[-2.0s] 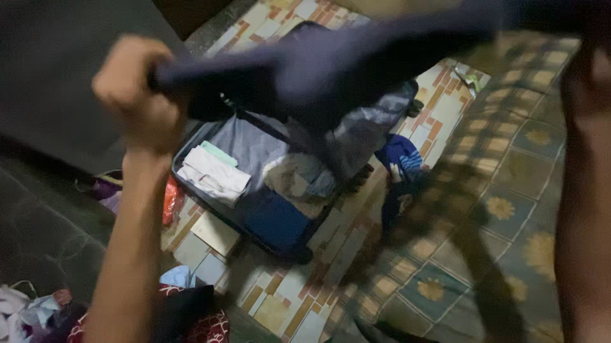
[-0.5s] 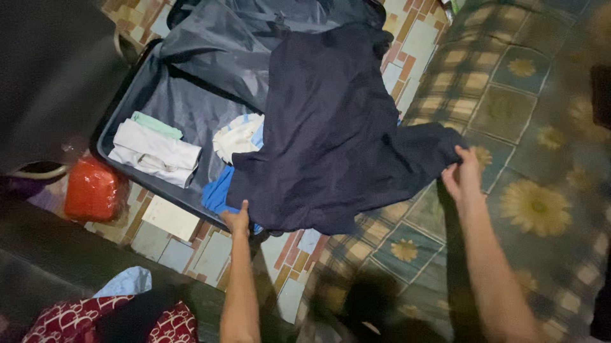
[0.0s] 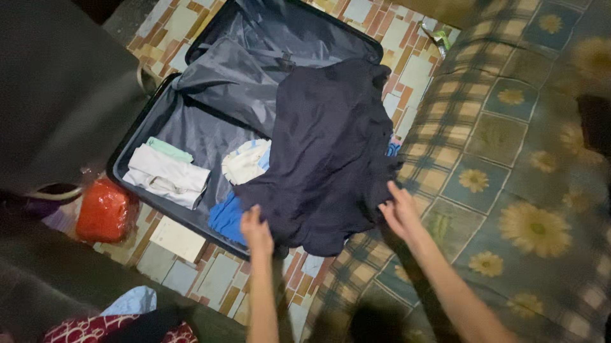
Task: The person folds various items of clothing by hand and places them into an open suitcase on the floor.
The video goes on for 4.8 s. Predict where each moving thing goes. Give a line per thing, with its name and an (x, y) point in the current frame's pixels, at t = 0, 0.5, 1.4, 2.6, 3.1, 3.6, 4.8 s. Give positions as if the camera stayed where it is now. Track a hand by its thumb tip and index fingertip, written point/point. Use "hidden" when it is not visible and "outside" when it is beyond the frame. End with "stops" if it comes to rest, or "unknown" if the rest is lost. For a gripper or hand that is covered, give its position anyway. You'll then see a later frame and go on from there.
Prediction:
dark navy T-shirt: (329, 157) (330, 131) (340, 132) (306, 11) (333, 125) (336, 179) (333, 161)
left hand: (258, 208)/(259, 212) (342, 202)/(341, 194) (347, 164)/(360, 151) outside (249, 192)/(245, 190) (286, 244)/(296, 235) (344, 227)/(351, 210)
right hand: (390, 183)/(380, 179) (356, 192)/(349, 183) (363, 185)/(374, 164) outside (481, 171)/(473, 154) (444, 226)/(437, 214) (361, 255)/(371, 246)

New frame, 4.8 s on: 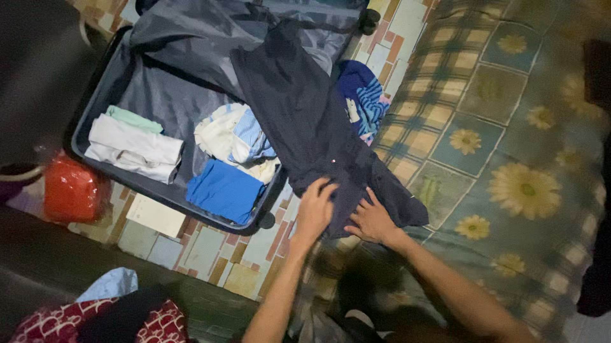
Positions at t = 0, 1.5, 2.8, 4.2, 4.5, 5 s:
dark navy T-shirt: (315, 133) (301, 119) (294, 122) (465, 62) (431, 152) (426, 166)
left hand: (328, 203)/(335, 185) (306, 190)/(307, 184) (281, 195)/(277, 166) (359, 119)/(364, 101) (349, 212)/(365, 200) (355, 166)/(364, 164)
right hand: (346, 230)/(357, 220) (393, 131)/(395, 131) (345, 167)/(335, 150) (559, 109)/(556, 95) (474, 235)/(470, 218) (477, 168)/(469, 162)

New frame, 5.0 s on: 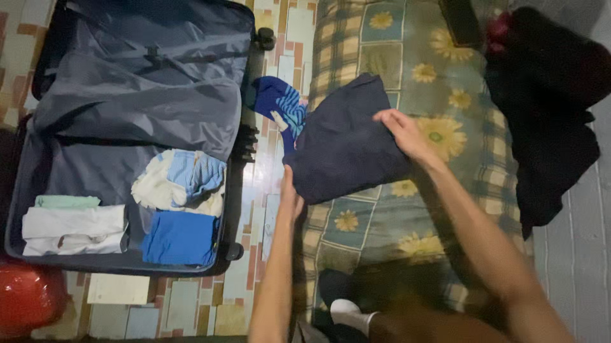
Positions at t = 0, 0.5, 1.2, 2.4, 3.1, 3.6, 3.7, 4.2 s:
dark navy T-shirt: (346, 143) (340, 144) (353, 173) (344, 159) (253, 210) (173, 243) (182, 244) (174, 257)
left hand: (289, 169)/(299, 163) (315, 176)/(286, 168) (322, 182)/(324, 180) (327, 185)/(301, 185) (219, 228)/(214, 223) (144, 237)/(123, 231) (155, 240)/(139, 230) (160, 240)/(123, 234)
right hand: (380, 127)/(375, 124) (378, 154)/(380, 126) (393, 201)/(386, 188) (356, 135)/(368, 107) (272, 186)/(271, 158) (210, 251)/(205, 230) (217, 248)/(217, 237) (209, 252)/(181, 239)

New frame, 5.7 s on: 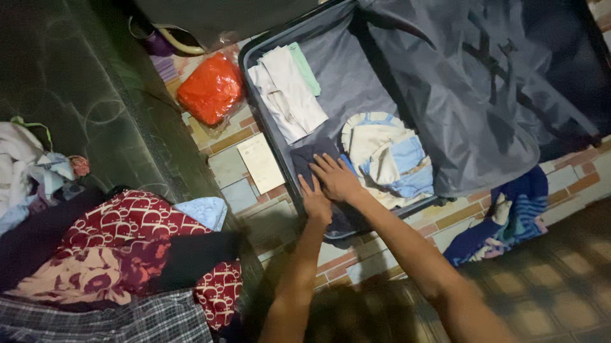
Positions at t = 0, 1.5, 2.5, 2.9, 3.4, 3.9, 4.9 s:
dark navy T-shirt: (325, 186) (330, 187) (316, 174) stops
blue-gray garment: hidden hidden outside outside outside outside (306, 235)
left hand: (327, 213)/(324, 181) (326, 223)/(324, 173) (139, 302)/(93, 288) (103, 316)/(96, 310) outside outside (287, 290)/(283, 235)
right hand: (324, 185)/(315, 164) (370, 203)/(368, 175) (86, 273)/(77, 257) outside/(3, 279) (31, 300)/(41, 288) (2, 291)/outside (350, 222)/(320, 214)

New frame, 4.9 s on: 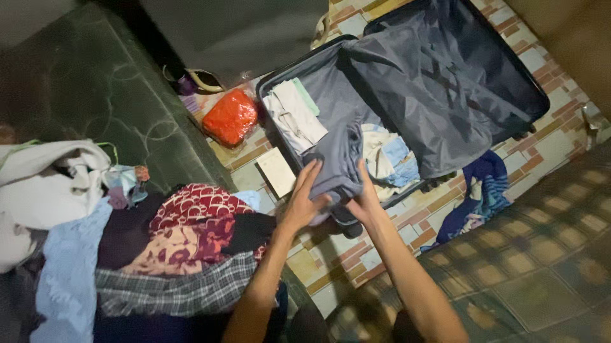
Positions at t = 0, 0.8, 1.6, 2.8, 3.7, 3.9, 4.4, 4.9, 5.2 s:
blue-gray garment: (336, 167) (371, 192) (385, 195) (358, 182) (353, 218) (351, 215) (341, 163) (343, 169) (344, 168)
left hand: (330, 200)/(321, 168) (327, 151)/(343, 145) (373, 200)/(372, 185) (377, 204)/(382, 186) (335, 216)/(333, 206) (340, 216)/(333, 208) (341, 184)/(316, 175) (352, 216)/(344, 196) (350, 221)/(340, 201)
right hand: (363, 161)/(341, 162) (409, 190)/(395, 182) (411, 196)/(393, 188) (377, 190)/(386, 184) (381, 214)/(381, 202) (366, 224)/(378, 199) (361, 163)/(362, 136) (357, 175)/(355, 153) (337, 189)/(332, 170)

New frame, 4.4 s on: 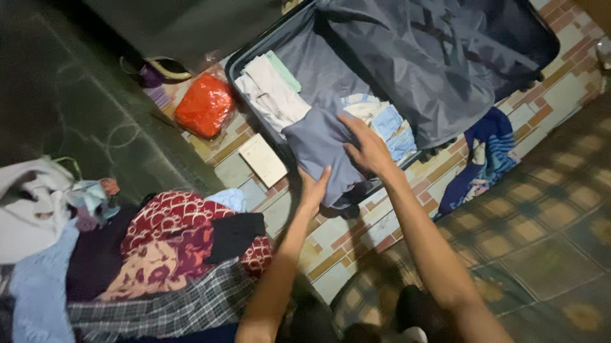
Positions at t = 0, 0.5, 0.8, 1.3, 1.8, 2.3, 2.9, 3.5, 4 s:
blue-gray garment: (325, 152) (329, 156) (329, 155) (325, 153) (322, 158) (322, 157) (327, 155) (312, 165) (312, 165)
left hand: (329, 172)/(302, 164) (345, 205)/(335, 184) (343, 210)/(331, 189) (339, 223)/(328, 198) (343, 224)/(330, 197) (333, 218)/(330, 201) (341, 218)/(334, 205) (300, 232)/(296, 218) outside
right hand: (346, 151)/(344, 119) (346, 160)/(341, 136) (325, 178)/(318, 158) (313, 183)/(302, 164) (318, 192)/(305, 170) (306, 166)/(291, 156) (303, 170)/(297, 154) (252, 179)/(239, 165) (96, 331)/(59, 340)

